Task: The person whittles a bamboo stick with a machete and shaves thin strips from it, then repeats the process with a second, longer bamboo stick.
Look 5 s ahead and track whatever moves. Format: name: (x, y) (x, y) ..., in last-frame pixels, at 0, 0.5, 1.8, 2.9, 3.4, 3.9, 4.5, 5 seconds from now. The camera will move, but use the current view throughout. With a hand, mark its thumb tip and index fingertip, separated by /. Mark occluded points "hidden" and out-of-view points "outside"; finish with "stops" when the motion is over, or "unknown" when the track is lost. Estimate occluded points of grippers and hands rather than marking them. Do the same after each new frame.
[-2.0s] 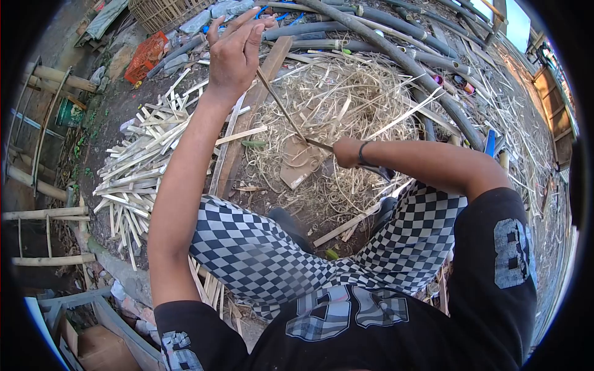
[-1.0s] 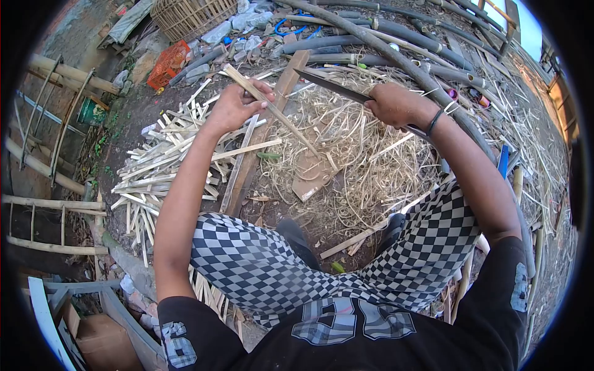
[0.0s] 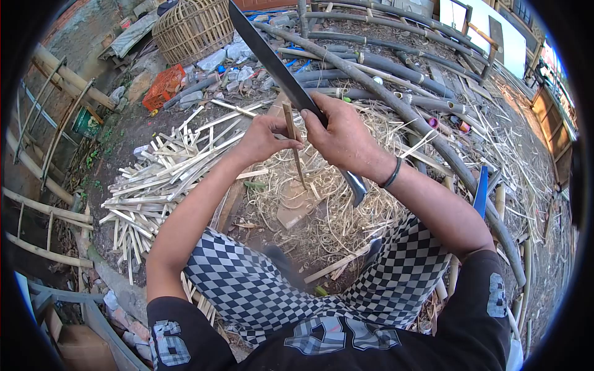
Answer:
machete: (303, 100) (300, 100) (300, 103) (296, 107) (296, 106) (294, 121) (287, 109) (286, 110)
flat bamboo stick: (294, 145) (295, 145) (295, 142) (292, 142) (292, 139) (288, 139) stops
left hand: (300, 144)/(298, 134) (300, 143)/(297, 135) (303, 140)/(297, 131) (298, 139)/(297, 127) (296, 135)/(297, 123) (276, 131)/(272, 119) (286, 92)/(278, 80) (286, 87)/(276, 81)
right hand: (307, 111)/(308, 111) (305, 111)/(304, 106) (304, 111)/(308, 111) (300, 117)/(300, 116) (298, 119)/(293, 109) (298, 133)/(293, 120) (305, 125)/(294, 101) (299, 126)/(297, 113)

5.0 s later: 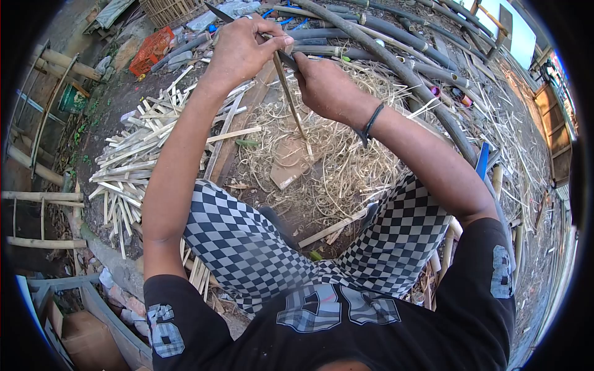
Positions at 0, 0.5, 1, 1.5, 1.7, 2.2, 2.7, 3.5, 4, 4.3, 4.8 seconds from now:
machete: (288, 61) (291, 61) (285, 78) (284, 75) (293, 110) (270, 87) (302, 96) (293, 106) (290, 110) stops
flat bamboo stick: (286, 88) (283, 92) (277, 99) (272, 101) (266, 103) (256, 107) (264, 102) (275, 97) (271, 96) (263, 93) (270, 98)
left hand: (290, 36)/(279, 31) (288, 39)/(280, 37) (275, 46)/(267, 46) (268, 48)/(267, 53) (258, 50)/(257, 55) (252, 57)/(249, 56) (247, 76)/(252, 71) (261, 76)/(264, 69) (259, 75)/(265, 68) (248, 70)/(253, 63) (249, 74)/(255, 64)
right hand: (301, 79)/(300, 66) (293, 68)/(294, 66) (295, 85)/(299, 82) (280, 80)/(285, 78) (293, 112)/(298, 111) (264, 91)/(268, 92) (296, 101)/(298, 102) (296, 111)/(298, 114) (287, 115)/(288, 114) stops

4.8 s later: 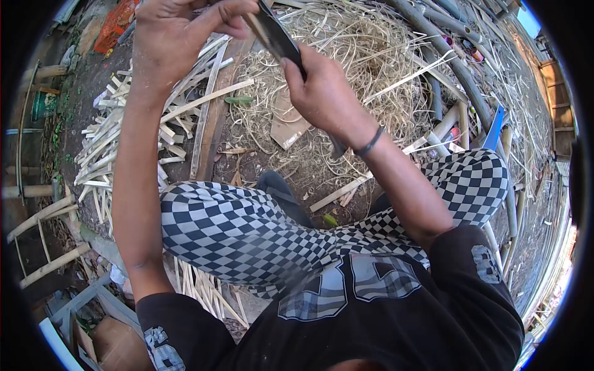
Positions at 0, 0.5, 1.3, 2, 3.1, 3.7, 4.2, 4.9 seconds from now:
machete: (290, 54) (287, 53) (285, 76) (277, 79) (304, 83) (286, 66) (304, 69) (324, 99)
flat bamboo stick: (265, 41) (264, 45) (264, 60) (260, 60) (253, 50) (269, 52) (274, 51) (273, 56)
left hand: (229, 11)/outside outside (237, 8)/(239, 8) (228, 13)/(228, 10) (205, 28)/(211, 17) (201, 26)/(206, 17) (216, 27)/(219, 16) (208, 33)/(210, 24)
right hand: (288, 59)/(290, 62) (287, 52)/(288, 52) (291, 70)/(294, 74) (287, 71)/(288, 69) (302, 89)/(306, 87) (293, 94)/(291, 82) (298, 85)/(300, 80) (321, 109)/(319, 103)

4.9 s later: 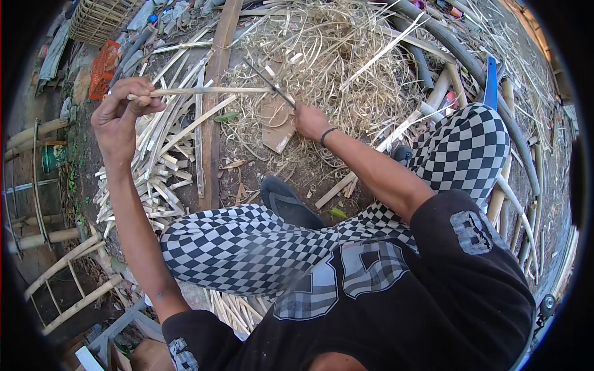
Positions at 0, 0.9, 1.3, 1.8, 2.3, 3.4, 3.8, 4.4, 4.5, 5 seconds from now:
machete: (290, 102) (307, 113) (289, 162) (289, 162) (289, 162) (289, 162) (289, 162) (289, 162) (289, 162) (274, 155)
flat bamboo stick: (206, 90) (198, 81) (89, 76) hidden hidden hidden hidden hidden hidden hidden
left hand: (145, 95)/(146, 86) (137, 70)/(133, 59) (27, 154)/(22, 145) (22, 157)/(21, 148) (58, 87)/(73, 43) (54, 55)/(114, 18) (70, 57)/(106, 13) unknown
right hand: (296, 110)/(294, 105) (319, 120)/(320, 115) (268, 87)/(291, 60) unknown

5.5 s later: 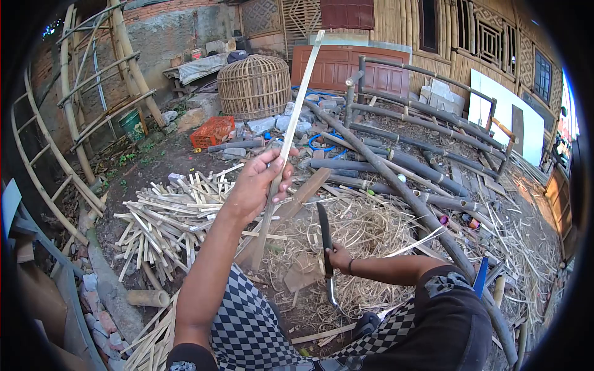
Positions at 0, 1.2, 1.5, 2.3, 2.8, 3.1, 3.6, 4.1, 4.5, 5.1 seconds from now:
machete: (328, 250) (383, 118) (384, 116) (356, 152) (364, 135) (353, 143) (345, 167) (377, 138) (392, 121) (355, 149)
flat bamboo stick: (287, 147) (318, 154) (324, 149) (315, 140) (324, 149) (320, 146) (323, 158) (327, 151) (332, 146) (325, 146)
left hand: (282, 155)/(295, 148) (291, 197)/(288, 185) (295, 196)/(286, 183) (288, 186)/(277, 174) (294, 194)/(284, 181) (294, 189)/(284, 178) (301, 199)/(298, 185) (286, 202)/(287, 223) (283, 202)/(288, 205) (290, 197)/(293, 198)
right hand: (326, 247)/(327, 245) (375, 108)/(371, 118) (373, 109)/(373, 116) (340, 147)/(345, 154) (353, 124)/(352, 140) (337, 136)/(336, 147) (336, 137)/(320, 143) (370, 116)/(364, 129) (385, 107)/(381, 119) (344, 142)/(347, 150)

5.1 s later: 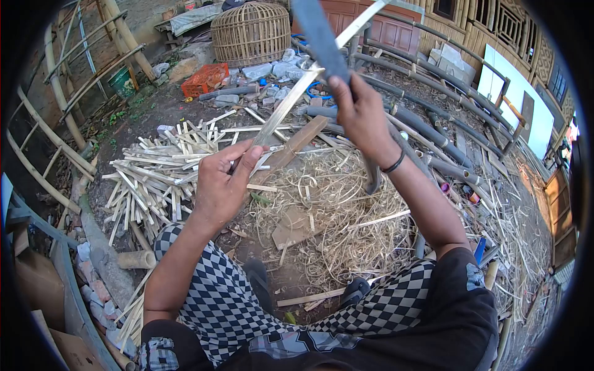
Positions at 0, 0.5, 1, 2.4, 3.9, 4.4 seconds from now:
machete: (340, 79) (301, 99) (320, 81) (363, 59) (336, 72) (330, 81)
flat bamboo stick: (306, 81) (293, 76) (280, 79) (307, 82) (300, 89) (297, 89)
left hand: (257, 145)/(263, 147) (251, 139)/(258, 139) (248, 135)/(255, 133) (229, 153)/(219, 166) (243, 147)/(230, 160) (241, 145)/(227, 158)
right hand: (332, 78)/(337, 89) (299, 106)/(313, 108) (309, 83)/(317, 94) (359, 58)/(364, 66) (330, 76)/(336, 81) (324, 86)/(335, 92)

